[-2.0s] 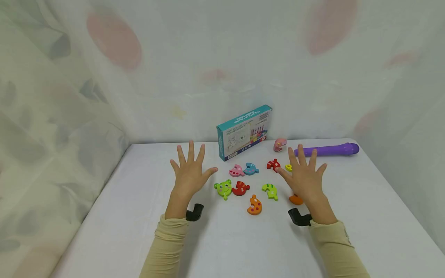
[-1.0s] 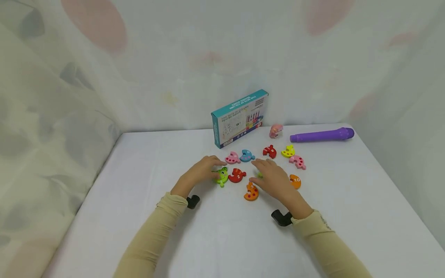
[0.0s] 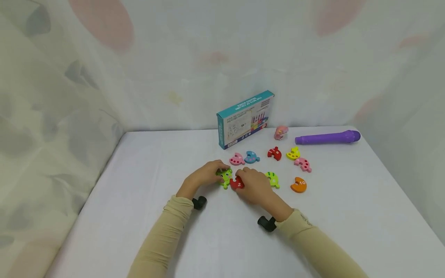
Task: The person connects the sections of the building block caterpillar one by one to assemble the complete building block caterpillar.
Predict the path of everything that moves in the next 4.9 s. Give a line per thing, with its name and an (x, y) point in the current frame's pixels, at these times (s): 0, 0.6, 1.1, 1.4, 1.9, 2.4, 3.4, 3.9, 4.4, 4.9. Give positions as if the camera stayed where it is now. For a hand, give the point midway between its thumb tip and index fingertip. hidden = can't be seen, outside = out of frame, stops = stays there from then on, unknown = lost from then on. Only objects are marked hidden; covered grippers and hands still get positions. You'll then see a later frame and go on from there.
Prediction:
red caterpillar block number 2: (237, 183) (225, 188) stops
orange spotted caterpillar block: (258, 195) (258, 195) (258, 195) (258, 195) (257, 195) (256, 195) (239, 193) stops
right hand: (231, 185) (221, 190) (222, 191) (221, 191) (231, 189) (244, 195) (231, 195) (229, 196) (233, 185) (234, 160)

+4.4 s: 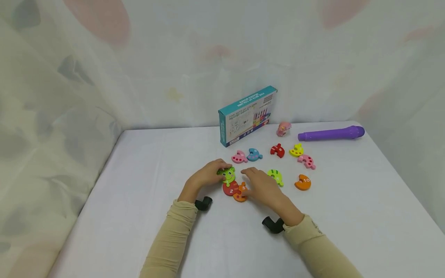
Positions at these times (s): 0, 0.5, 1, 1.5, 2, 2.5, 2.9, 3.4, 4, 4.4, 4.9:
light pink spotted caterpillar block: (239, 158) (239, 158) (238, 157) (248, 175) (247, 183) stops
lime green striped caterpillar block: (276, 177) (276, 177) (276, 177) (276, 177) (276, 177) (276, 177) (276, 177) (276, 177) (271, 175) (255, 171) (251, 174)
right hand: (236, 184) (236, 158) (232, 158) (240, 177) (239, 185) (239, 186) (244, 178) (262, 162) (263, 178) (247, 173) (243, 177)

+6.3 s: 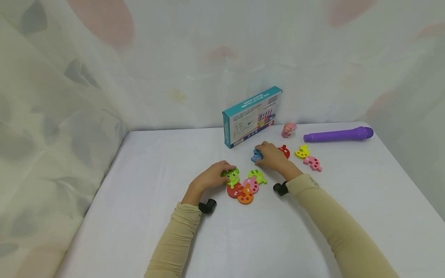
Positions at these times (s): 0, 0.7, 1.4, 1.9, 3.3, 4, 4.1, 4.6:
blue caterpillar block: (257, 156) (267, 161) (269, 180) (266, 183) stops
yellow spotted caterpillar block: (302, 152) (302, 152) (302, 152) (302, 152) (300, 151) (281, 183) (280, 185) (277, 188)
right hand: (251, 156) (261, 162) (261, 182) (260, 184) (293, 152) (274, 185) (272, 188) (270, 191)

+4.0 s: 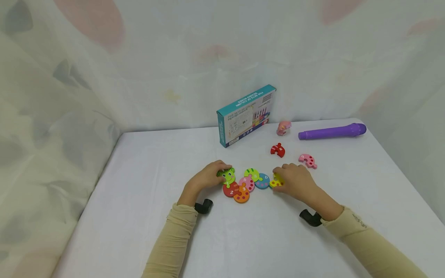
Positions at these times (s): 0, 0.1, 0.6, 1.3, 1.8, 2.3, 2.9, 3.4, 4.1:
red striped caterpillar block: (278, 150) (278, 150) (278, 150) (278, 150) (279, 152) (277, 168) (277, 175) stops
right hand: (269, 183) (268, 186) (266, 189) (273, 152) (274, 155) (271, 170) (271, 177) (271, 178) (283, 168)

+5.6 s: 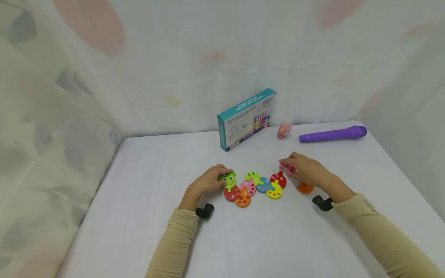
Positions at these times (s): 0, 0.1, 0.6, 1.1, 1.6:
right hand: (281, 170) (279, 171) (276, 174) (286, 176) (299, 187)

